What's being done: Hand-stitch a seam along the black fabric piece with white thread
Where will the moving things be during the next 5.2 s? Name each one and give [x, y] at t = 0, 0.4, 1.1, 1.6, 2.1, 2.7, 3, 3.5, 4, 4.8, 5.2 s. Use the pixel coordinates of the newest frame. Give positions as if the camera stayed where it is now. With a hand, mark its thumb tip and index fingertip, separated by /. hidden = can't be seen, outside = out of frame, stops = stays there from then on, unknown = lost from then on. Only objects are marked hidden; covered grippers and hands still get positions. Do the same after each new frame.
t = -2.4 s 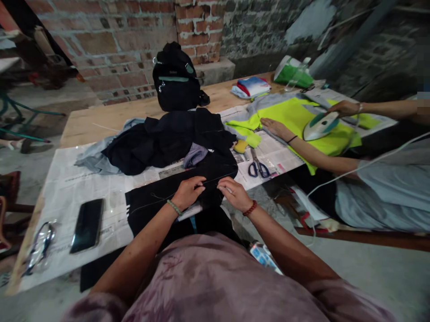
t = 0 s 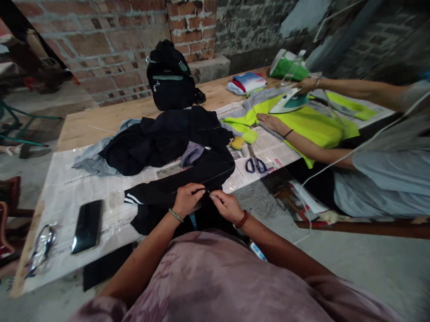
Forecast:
sewing needle with white thread: [208, 191] [208, 190] [205, 191] [204, 189] [202, 189] stops
right hand: [213, 197]/[209, 198] [212, 195]/[208, 195] [205, 193]/[204, 197] [205, 191]/[204, 195] [203, 191]/[201, 194] stops

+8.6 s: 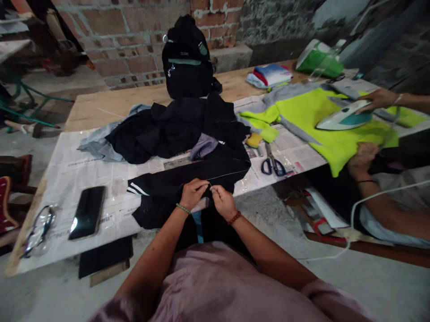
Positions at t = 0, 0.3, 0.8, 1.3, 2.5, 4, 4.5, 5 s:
left hand: [207, 185]/[211, 184] [207, 186]/[211, 184] [208, 189]/[212, 188] [208, 187]/[211, 185] [210, 188]/[211, 187] [210, 187]/[205, 195] [210, 188]/[205, 196] [208, 187]/[211, 184]
right hand: [213, 190]/[209, 189] [214, 190]/[210, 190] [214, 189]/[210, 191] [213, 192]/[211, 193] [210, 197]/[206, 197] [206, 197]/[210, 197] [210, 192]/[211, 194] [214, 192]/[213, 198]

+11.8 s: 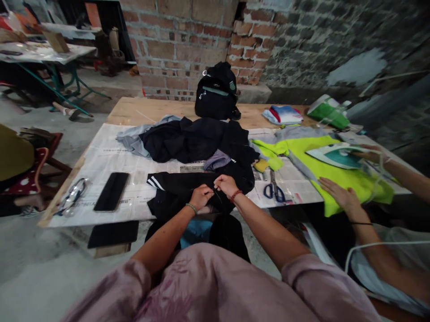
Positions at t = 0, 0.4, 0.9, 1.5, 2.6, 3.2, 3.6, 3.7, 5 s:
left hand: [213, 193]/[215, 194] [214, 193]/[215, 194] [213, 192]/[213, 193] [213, 196]/[216, 189] [192, 208]/[190, 205] [189, 212]/[192, 213] [217, 204]/[215, 200] [218, 200]/[216, 199] [216, 195]/[217, 198]

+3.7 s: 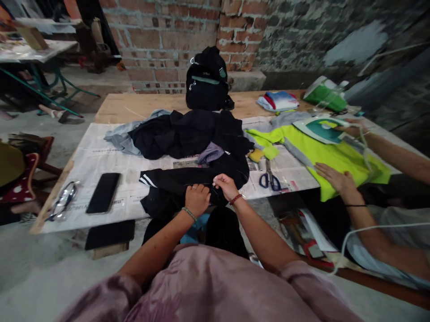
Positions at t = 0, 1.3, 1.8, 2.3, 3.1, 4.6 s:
sewing needle with white thread: [213, 183] [212, 185] [212, 184] [211, 182] [204, 174] [293, 64]
right hand: [214, 179]/[215, 181] [212, 180]/[213, 182] [213, 178]/[214, 180] [212, 177]/[212, 177] [209, 174]/[206, 174] [305, 37]/[292, 38]

